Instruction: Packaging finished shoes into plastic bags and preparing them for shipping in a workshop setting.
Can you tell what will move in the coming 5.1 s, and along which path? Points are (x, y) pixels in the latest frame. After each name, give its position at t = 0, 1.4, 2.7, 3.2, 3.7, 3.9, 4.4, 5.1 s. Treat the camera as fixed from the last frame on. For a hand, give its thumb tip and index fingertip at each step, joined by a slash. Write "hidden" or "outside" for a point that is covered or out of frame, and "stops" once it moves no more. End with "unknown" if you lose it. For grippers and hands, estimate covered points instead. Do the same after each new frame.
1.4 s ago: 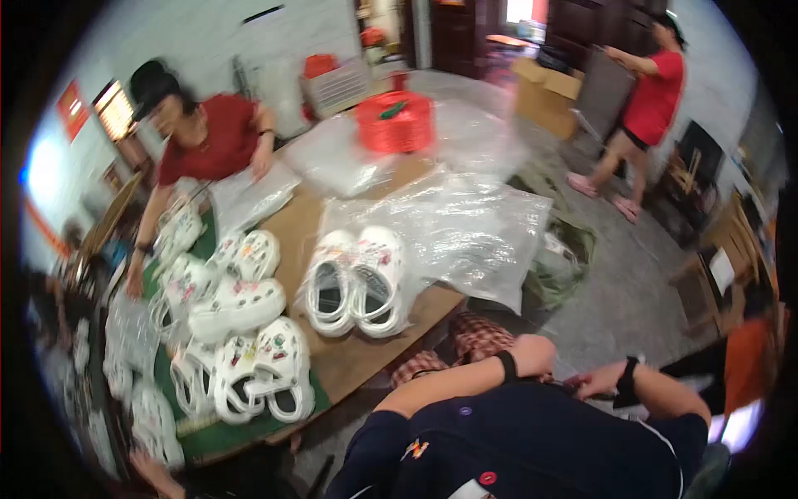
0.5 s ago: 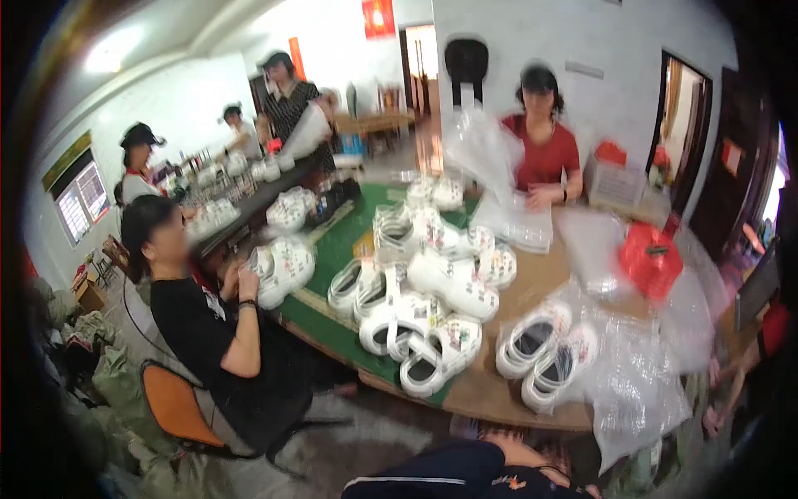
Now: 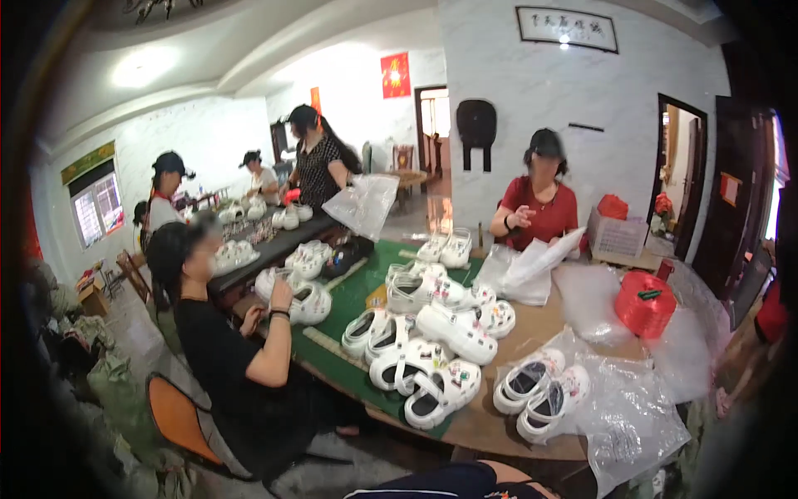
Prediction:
pair of white clogs in clear plastic bag: (544, 392) (544, 392) (558, 386) (560, 386) (558, 383) (555, 385) (555, 388) (576, 340)
left hand: outside (509, 372)/(515, 349) (510, 404)/(511, 393) (594, 448)/(595, 442) (524, 370)/(523, 374) (501, 369)/(506, 382) (506, 415)/(500, 386) (527, 306)/(515, 307)
right hand: (604, 462)/(606, 466) (565, 435)/(569, 432) (591, 416)/(591, 410) (610, 386)/(609, 387) (576, 421)/(595, 402) (573, 426)/(586, 409) (582, 432)/(585, 430) (630, 337)/(631, 341)

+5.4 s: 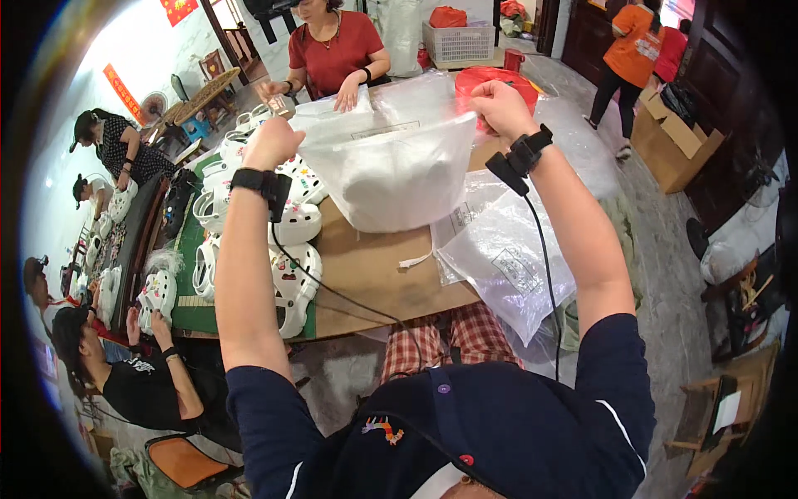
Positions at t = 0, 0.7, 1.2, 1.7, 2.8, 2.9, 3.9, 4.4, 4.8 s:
pair of white clogs in clear plastic bag: (393, 175) (453, 224) (439, 237) (422, 224) (413, 125) (428, 122) (617, 325) (598, 321) (600, 283)
green woven sack: (611, 273) (611, 273) (611, 273) (611, 273) (611, 273) (611, 273) (611, 273) (628, 249) (657, 259)
left hand: (300, 134)/(287, 145) (356, 189)/(359, 189) (362, 237)/(378, 256) (359, 228)/(357, 232) (310, 150)/(335, 147) (325, 146)/(350, 144) (601, 293)/(591, 296) (605, 253)/(599, 248) (622, 237)/(621, 234)
right hand: (473, 103)/(473, 103) (428, 310)/(428, 305) (480, 244)/(485, 229) (469, 236)/(487, 211) (491, 206)/(474, 194) (495, 213)/(475, 197) (618, 352)/(609, 344) (610, 350)/(598, 344) (604, 278)/(585, 279)

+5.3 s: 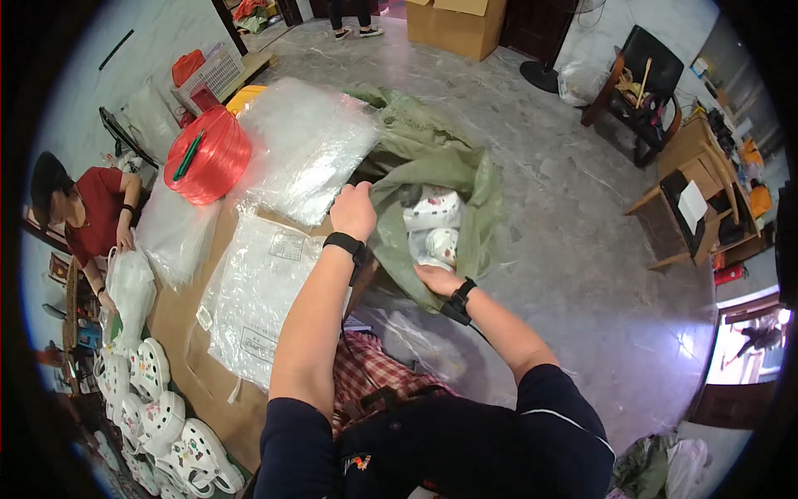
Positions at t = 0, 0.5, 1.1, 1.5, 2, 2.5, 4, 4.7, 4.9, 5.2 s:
clear plastic drawstring bag: (256, 297) (249, 365) (271, 369) (275, 325) (275, 277) (282, 278) (267, 274) (279, 277) stops
green woven sack: (439, 222) (398, 259) stops
left hand: (368, 200)/(367, 186) (290, 374)/(271, 350) (189, 386)/(182, 380) (225, 380)/(223, 381) (267, 356)/(261, 346) (280, 359)/(265, 336) (135, 429)/(131, 429) (192, 476)/(176, 473) (157, 447)/(138, 441) (161, 418)/(152, 416)
right hand: (413, 267)/(413, 271) (439, 264)/(442, 260) (290, 332)/(288, 309) (266, 260)/(271, 256) (245, 347)/(248, 323) (265, 354)/(257, 334) (257, 318)/(252, 312) (269, 330)/(267, 325) (271, 332)/(270, 325) (278, 334)/(278, 327)

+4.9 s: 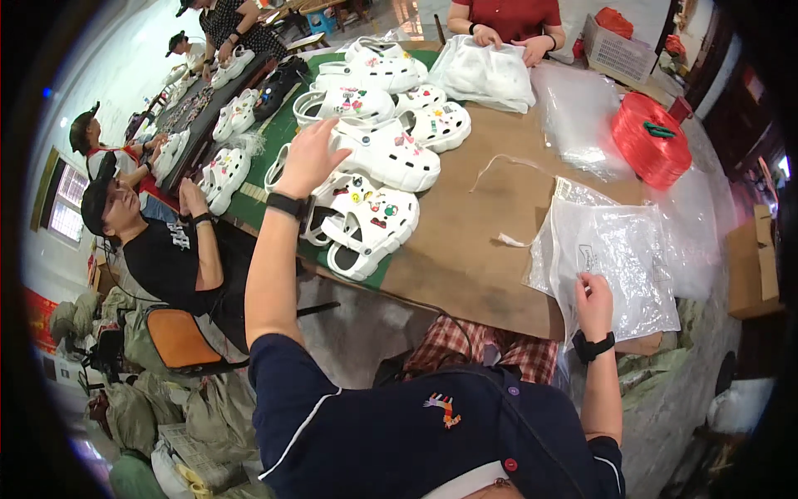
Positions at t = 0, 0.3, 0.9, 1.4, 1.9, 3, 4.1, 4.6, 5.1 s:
clear plastic drawstring bag: (611, 268) (612, 269) (612, 266) (612, 270) (621, 268) (627, 269) (636, 273) (631, 274) (609, 209)
white clog with pink charms: (389, 155) (402, 160) (328, 143) (344, 146) (397, 122) (536, 279) (545, 268) (559, 283) (560, 237)
white clog with green and pink charms: (348, 106) (348, 106) (348, 106) (357, 109) (393, 57) (541, 224) (554, 198) (534, 209) (544, 175)
left hand: (350, 153)/(339, 121) (392, 152)/(379, 136) (306, 141)/(301, 137) (325, 122)/(325, 114) (349, 90)/(351, 80) (513, 233)/(515, 227) (542, 225)/(540, 218) (550, 250)/(553, 246) (546, 203)/(545, 196)
right hand: (580, 283)/(583, 278) (577, 288)/(579, 284) (575, 288)/(576, 284) (576, 294)/(577, 289) (582, 271)/(583, 259) (596, 247)/(592, 249) (575, 232)/(576, 223) (585, 209)/(586, 209) (578, 238)/(592, 235)

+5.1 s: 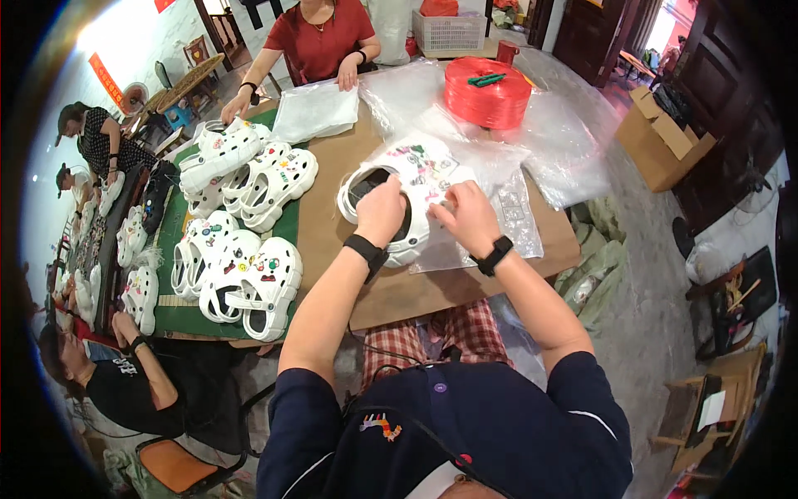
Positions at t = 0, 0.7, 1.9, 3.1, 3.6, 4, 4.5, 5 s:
clear plastic drawstring bag: (455, 168) (479, 157) (489, 187) (481, 196) (470, 202) (472, 168) (486, 143) (441, 218)
white clog with pink charms: (421, 215) (442, 185) (473, 205) (466, 218) (466, 222) (499, 164) (514, 161) (473, 226)
white clog with green and pink charms: (389, 172) (402, 155) (428, 181) (428, 190) (425, 197) (447, 139) (458, 141) (435, 189)
left hand: (398, 194)/(396, 188) (400, 181)/(398, 177) (434, 193)/(431, 196) (403, 183)/(403, 178) (388, 181)/(384, 180) (409, 116)/(405, 119) (412, 65)/(410, 69) (346, 169)/(354, 164)
right hand: (436, 207)/(449, 198) (441, 250)/(442, 243) (437, 230)/(451, 229) (465, 268)/(483, 268) (474, 260)/(478, 263) (544, 182)/(541, 193) (586, 110)/(584, 117) (447, 299)/(445, 292)

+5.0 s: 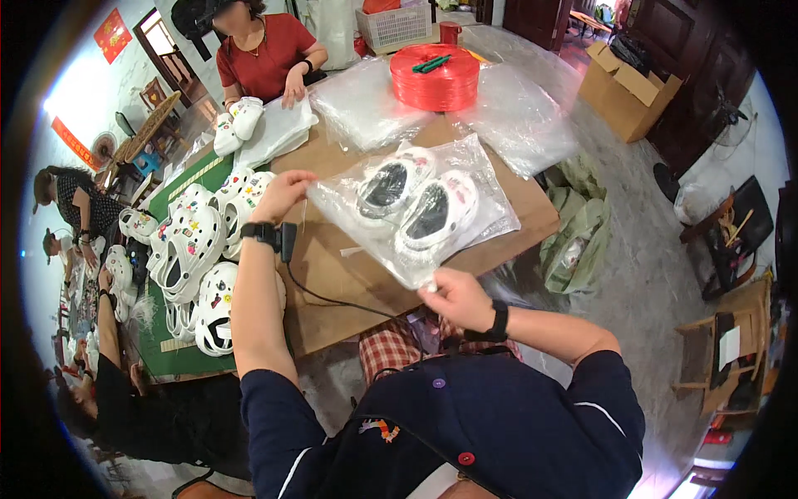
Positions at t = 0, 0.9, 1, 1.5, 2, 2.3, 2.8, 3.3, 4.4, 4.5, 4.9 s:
clear plastic drawstring bag: (405, 212) (372, 253) (369, 258) (376, 275) (506, 198) (629, 210) (640, 265) (612, 221) (605, 204) stops
white clog with pink charms: (439, 213) (401, 246) (400, 250) (407, 257) (531, 203) (644, 224) (659, 279) hidden (606, 210) stops
white clog with green and pink charms: (394, 185) (360, 216) (356, 220) (357, 240) (476, 166) (628, 187) (644, 245) (613, 217) (590, 193) stops
green woven sack: (576, 240) (576, 240) (576, 240) (576, 240) (576, 240) (577, 234) (578, 228) (612, 224) (562, 239) (567, 241) (577, 244)
left hand: (306, 183)/(313, 177) (374, 240)/(372, 213) (374, 239)/(372, 218) (382, 248)/(375, 231) (424, 248)/(403, 198) (555, 258)/(562, 211) (577, 224)/(570, 209) (589, 197)/(586, 198) (541, 157)/(550, 165) (543, 159)/(552, 167) (545, 167)/(544, 168)
right hand: (426, 291)/(423, 284) (438, 258)/(427, 267) (438, 256)/(430, 270) (440, 254)/(420, 260) (492, 259)/(493, 229) (605, 281)/(589, 265) (633, 328)/(621, 317) (582, 242)/(571, 241) (594, 279)/(597, 283) (600, 278)/(604, 283) (637, 281)/(633, 287)

